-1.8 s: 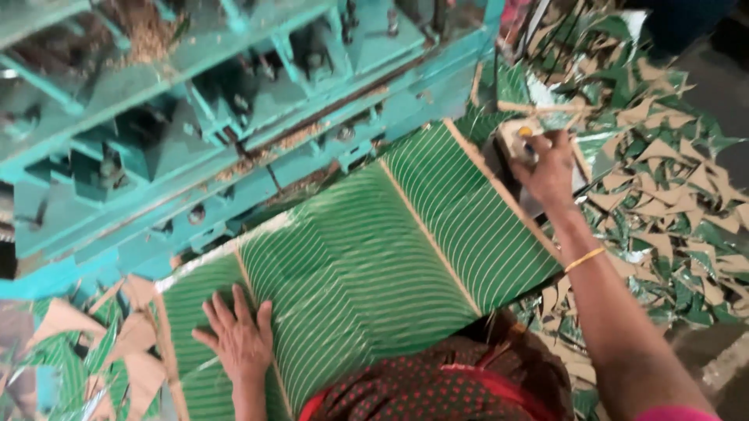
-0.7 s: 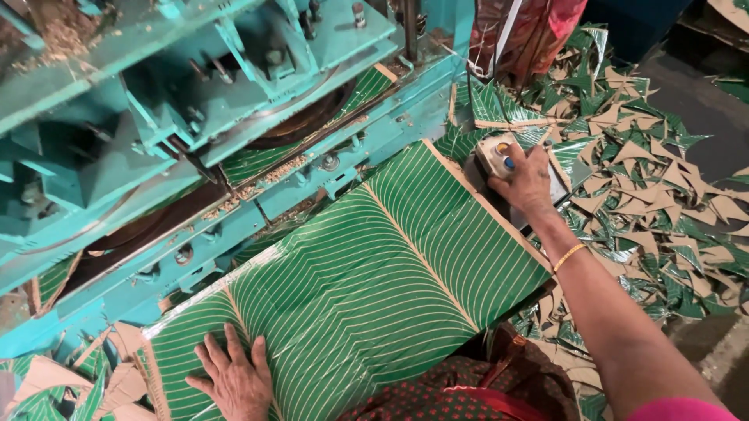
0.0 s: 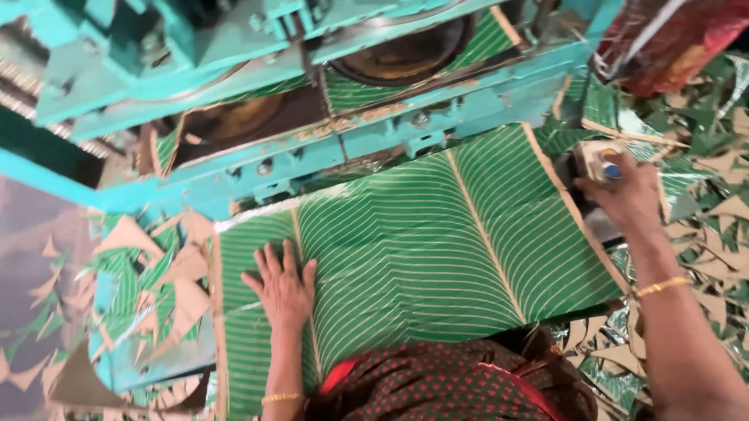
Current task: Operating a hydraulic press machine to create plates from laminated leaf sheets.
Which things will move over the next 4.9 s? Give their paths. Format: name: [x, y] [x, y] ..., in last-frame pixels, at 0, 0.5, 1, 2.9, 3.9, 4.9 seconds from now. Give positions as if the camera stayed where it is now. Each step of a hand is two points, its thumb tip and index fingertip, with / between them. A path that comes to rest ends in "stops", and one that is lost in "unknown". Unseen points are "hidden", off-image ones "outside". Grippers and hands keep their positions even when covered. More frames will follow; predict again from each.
green leaf-print laminated sheet: [404, 255] [404, 255] [404, 255] [410, 239] [387, 277] [376, 242]
left hand: [312, 261]/[284, 241] [411, 131]/[388, 73] [404, 101]/[389, 59] [222, 328]/[203, 311] [224, 402]/[197, 363] [222, 368]/[192, 327]
right hand: [580, 184]/[606, 155] [567, 260]/[590, 246] [566, 265]/[590, 258] unknown

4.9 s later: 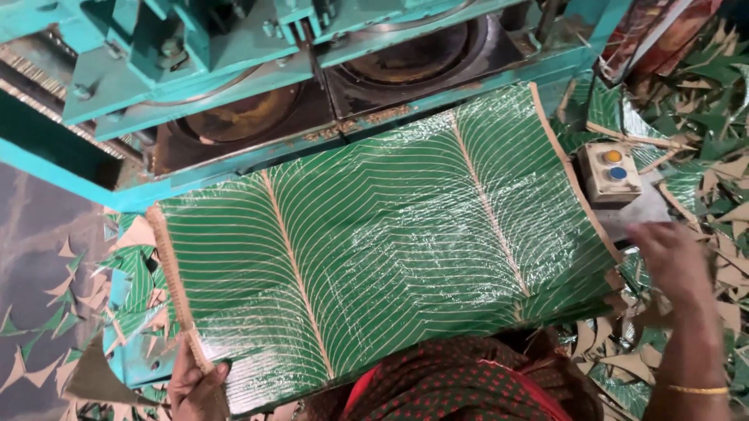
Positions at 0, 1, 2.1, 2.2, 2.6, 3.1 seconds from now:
green leaf-print laminated sheet: [380, 246] [388, 194] [342, 92] [343, 92] [345, 93] [349, 90]
left hand: [226, 369]/[198, 328] [212, 331]/[189, 309] [156, 169]/[143, 158] [157, 169]/[144, 157] [160, 167]/[148, 158] [182, 191]/[149, 185]
right hand: [635, 231]/[641, 233] [613, 210]/[619, 195] [523, 50]/[529, 51] [523, 52]/[527, 50] [524, 62]/[520, 56] [534, 69]/[549, 51]

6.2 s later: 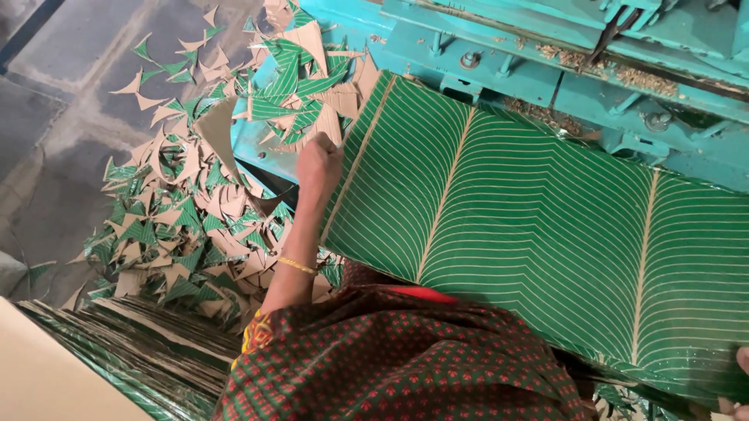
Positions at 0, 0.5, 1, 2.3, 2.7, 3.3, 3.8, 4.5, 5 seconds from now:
green leaf-print laminated sheet: [532, 228] [582, 212] [603, 195] [570, 208] [580, 202] [622, 151] outside outside outside
left hand: [336, 149]/[331, 151] [352, 149]/[342, 157] [387, 136]/[374, 104] outside [370, 160]/[372, 156] [347, 179]/[341, 160] outside outside outside

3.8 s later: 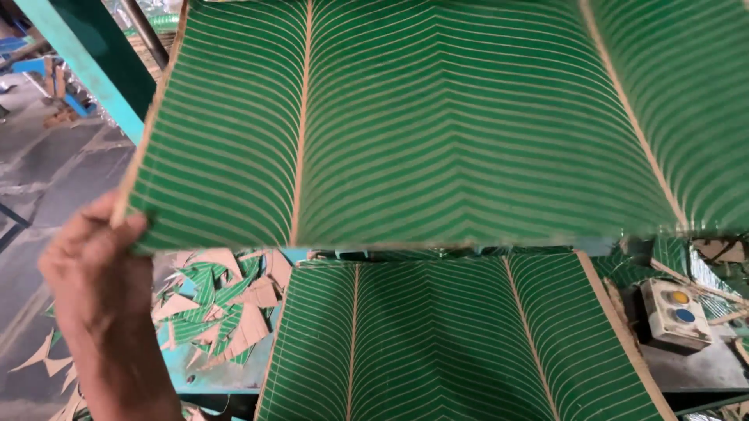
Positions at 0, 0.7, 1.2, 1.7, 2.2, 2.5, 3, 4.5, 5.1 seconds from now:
green leaf-print laminated sheet: [451, 117] [413, 11] [411, 6] [398, 16] [355, 19] [355, 19] hidden hidden hidden
left hand: [135, 223]/[127, 196] [164, 40]/[168, 48] [165, 31]/[167, 38] [152, 54]/[157, 61] [290, 223]/[260, 192] [344, 297]/[325, 271] [338, 300]/[319, 277] [354, 302]/[326, 275] [288, 333]/[266, 327]

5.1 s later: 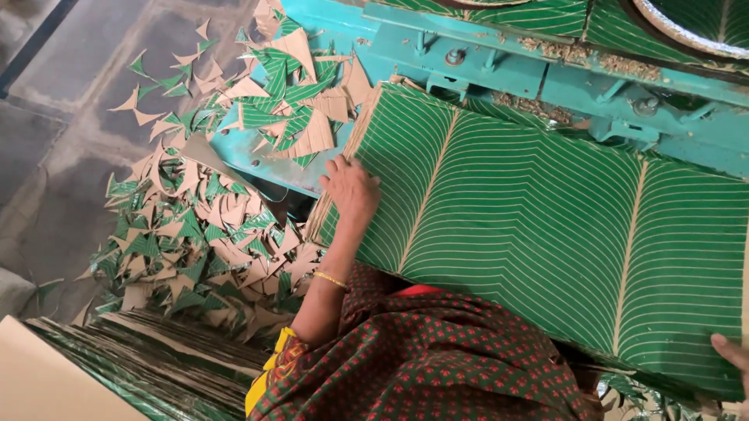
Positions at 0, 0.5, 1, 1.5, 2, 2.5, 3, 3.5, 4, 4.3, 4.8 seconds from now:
green leaf-print laminated sheet: [527, 234] [552, 224] [554, 229] [544, 233] [578, 181] [565, 167] [605, 81] [597, 15] [592, 16] [592, 14] [574, 26]
left hand: [374, 181]/[354, 168] [353, 177]/[345, 178] [357, 164]/[350, 169] [440, 141]/[411, 99] [345, 145]/[341, 153] [351, 191]/[349, 172] [329, 64]/[331, 56] outside outside outside [407, 163]/[400, 136]

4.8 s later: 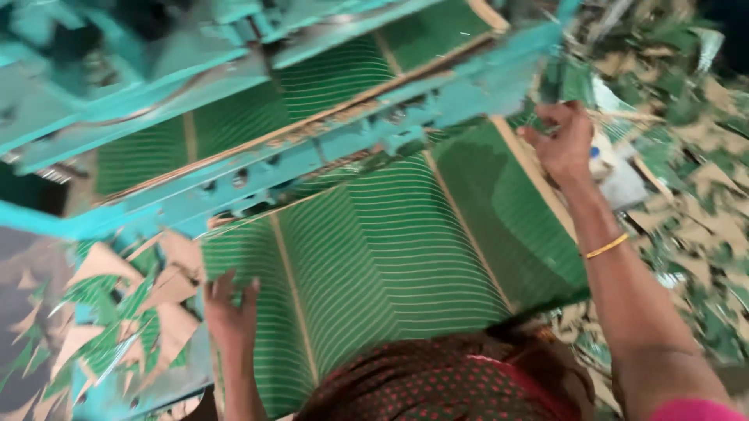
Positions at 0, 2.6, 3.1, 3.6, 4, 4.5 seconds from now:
green leaf-print laminated sheet: [380, 263] [389, 263] [383, 222] [399, 196] [407, 199] [397, 194]
left hand: [253, 283]/[230, 269] [212, 322]/[204, 328] [191, 310]/[191, 317] [223, 299]/[200, 298] outside outside

